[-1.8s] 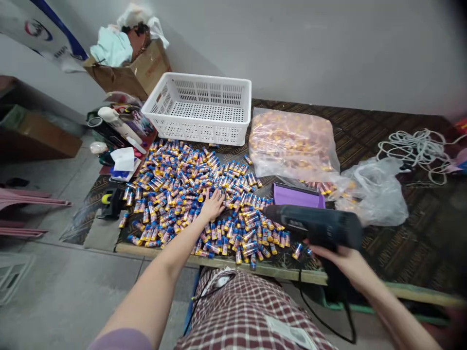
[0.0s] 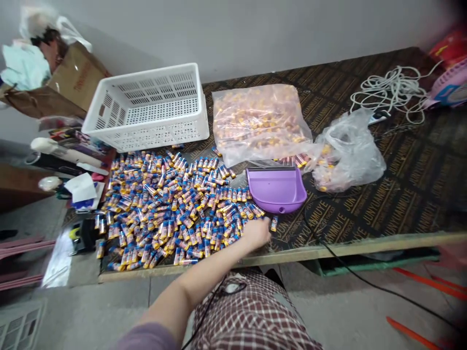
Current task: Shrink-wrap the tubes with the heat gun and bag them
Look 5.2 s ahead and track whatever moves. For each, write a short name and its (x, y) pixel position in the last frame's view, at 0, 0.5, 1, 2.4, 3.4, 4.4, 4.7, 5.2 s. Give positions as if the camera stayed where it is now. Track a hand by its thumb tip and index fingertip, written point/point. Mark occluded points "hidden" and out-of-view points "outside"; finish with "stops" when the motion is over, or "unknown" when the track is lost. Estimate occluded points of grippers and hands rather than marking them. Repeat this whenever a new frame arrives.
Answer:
black heat gun: hidden hidden hidden (260, 211) (261, 207) (164, 225) (147, 223) (124, 217)
pile of small blue and yellow tubes: (175, 209) (172, 209) (178, 209) (177, 208) (178, 209) (167, 200) stops
left hand: (264, 230)/(265, 222) (268, 239)/(273, 225) (219, 207)/(222, 196) (200, 250)/(200, 237) (212, 218)/(201, 206) (143, 280)/(144, 274) (131, 279)/(133, 272) (121, 269)/(123, 264)

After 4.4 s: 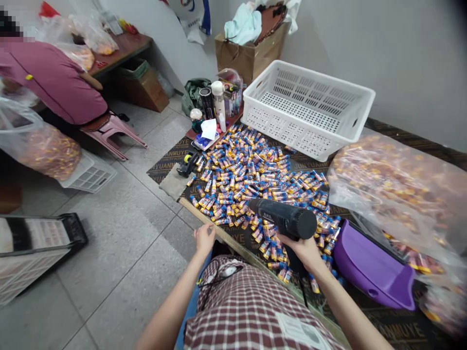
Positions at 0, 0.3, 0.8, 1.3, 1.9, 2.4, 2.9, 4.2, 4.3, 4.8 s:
black heat gun: (286, 218) (273, 204) (258, 185) (258, 172) (236, 165) (205, 171) (217, 147) (228, 163) (230, 171) (209, 183)
left hand: (213, 229)/(214, 225) (206, 221)/(207, 217) (202, 208)/(204, 205) (199, 197)/(201, 195) (195, 192)/(197, 189) (185, 196)/(189, 193) (180, 196)/(183, 194) (187, 198)/(190, 196) (188, 197)/(191, 195) (183, 200)/(187, 198)
right hand: (278, 234)/(280, 224) (264, 221)/(267, 214) (247, 199)/(251, 196) (247, 185)/(251, 181) (228, 178)/(233, 175) (206, 183)/(208, 182) (212, 159)/(215, 157) (225, 176)/(228, 175) (227, 183)/(230, 182) (207, 195)/(208, 192)

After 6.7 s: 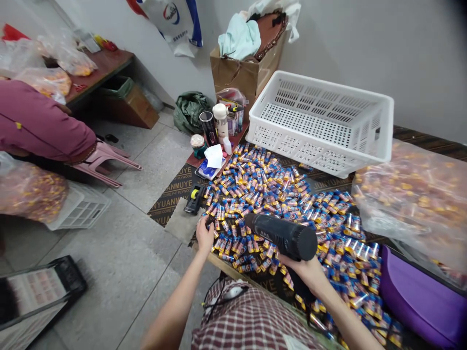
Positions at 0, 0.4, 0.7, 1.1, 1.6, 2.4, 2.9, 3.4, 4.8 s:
black heat gun: (285, 235) (268, 226) (262, 250) (285, 282) (274, 265) (300, 220) (354, 211) (355, 216) (287, 208)
pile of small blue and yellow tubes: (288, 219) (288, 219) (288, 219) (288, 219) (288, 219) (288, 219) (273, 217) (274, 219) (277, 216)
left hand: (211, 223)/(210, 215) (209, 237)/(209, 230) (206, 239)/(207, 231) (208, 241)/(209, 234) (205, 254)/(206, 247) (212, 223)/(214, 218) (286, 187)/(286, 174) (271, 212)/(276, 203) (225, 209)/(225, 203)
right hand: (280, 253)/(281, 244) (263, 244)/(264, 234) (264, 271)/(264, 263) (292, 306)/(293, 302) (276, 286)/(275, 281) (285, 234)/(289, 226) (331, 218)/(339, 216) (334, 223)/(341, 219) (280, 222)/(282, 217)

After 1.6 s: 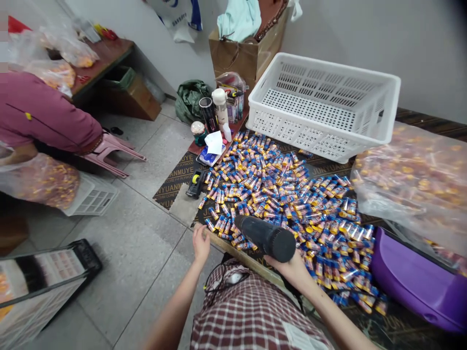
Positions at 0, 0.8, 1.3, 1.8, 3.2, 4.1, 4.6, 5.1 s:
black heat gun: (267, 236) (293, 197) (345, 186) (347, 193) (282, 187) (414, 208) (395, 195) (433, 245)
pile of small blue and yellow tubes: (285, 206) (285, 206) (270, 198) (271, 201) (275, 198) (289, 205) (290, 206) (285, 204)
left hand: (206, 233)/(207, 226) (212, 204)/(214, 200) (283, 170)/(285, 159) (269, 194)/(273, 186) (225, 192)/(225, 187) (283, 189)/(288, 180) (280, 188)/(272, 181) (314, 217)/(321, 206)
right hand: (267, 252)/(267, 250) (278, 209)/(283, 203) (322, 193)/(331, 193) (326, 199)/(334, 197) (274, 199)/(277, 196) (389, 214)/(390, 214) (376, 201)/(376, 200) (408, 251)/(407, 247)

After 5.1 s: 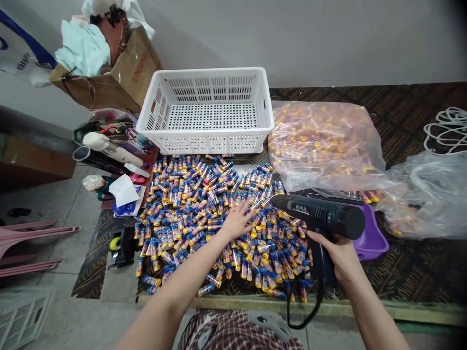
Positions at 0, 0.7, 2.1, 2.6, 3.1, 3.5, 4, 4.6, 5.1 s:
black heat gun: (323, 215) (297, 230) (425, 246) (385, 240) (332, 229) (383, 260) (354, 265) (375, 282) (331, 290)
pile of small blue and yellow tubes: (219, 224) (218, 225) (230, 228) (241, 227) (234, 226) (233, 227) (234, 229) (226, 229) (230, 229)
left hand: (249, 223)/(251, 207) (207, 219)/(206, 211) (290, 231)/(289, 219) (254, 220)/(252, 213) (276, 265)/(276, 248) (269, 250)/(273, 231) (239, 232)/(237, 222) (233, 263)/(233, 255) (236, 265)/(236, 257)
right hand: (308, 232)/(311, 223) (290, 250)/(293, 232) (398, 263)/(392, 251) (377, 260)/(372, 253) (330, 248)/(324, 234) (375, 280)/(368, 269) (351, 291)/(348, 277) (367, 306)/(364, 291) (338, 317)/(331, 293)

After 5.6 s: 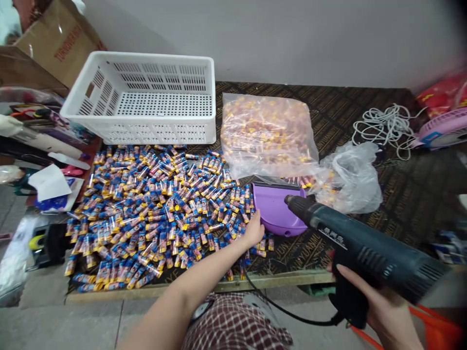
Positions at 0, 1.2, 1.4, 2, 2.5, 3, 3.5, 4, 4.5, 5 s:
black heat gun: (365, 251) (289, 239) (289, 254) (257, 261) (271, 280) (237, 287) (196, 263) (190, 250) (248, 252) (217, 262)
purple dustpan: (279, 208) (289, 212) stops
left hand: (262, 226)/(263, 208) (179, 252)/(183, 245) (167, 261)/(171, 256) (150, 274)/(155, 267) (146, 273)/(152, 267) (131, 278)/(139, 271) (147, 264)/(152, 252) (161, 255)/(158, 240) (199, 242)/(199, 224) (163, 210)/(168, 200)
right hand: (338, 267)/(341, 254) (281, 257)/(286, 243) (282, 274)/(286, 260) (248, 285)/(254, 267) (257, 306)/(267, 290) (227, 314)/(238, 292) (186, 291)/(198, 269) (182, 278)/(192, 259) (229, 271)/(241, 262) (204, 287)/(215, 269)

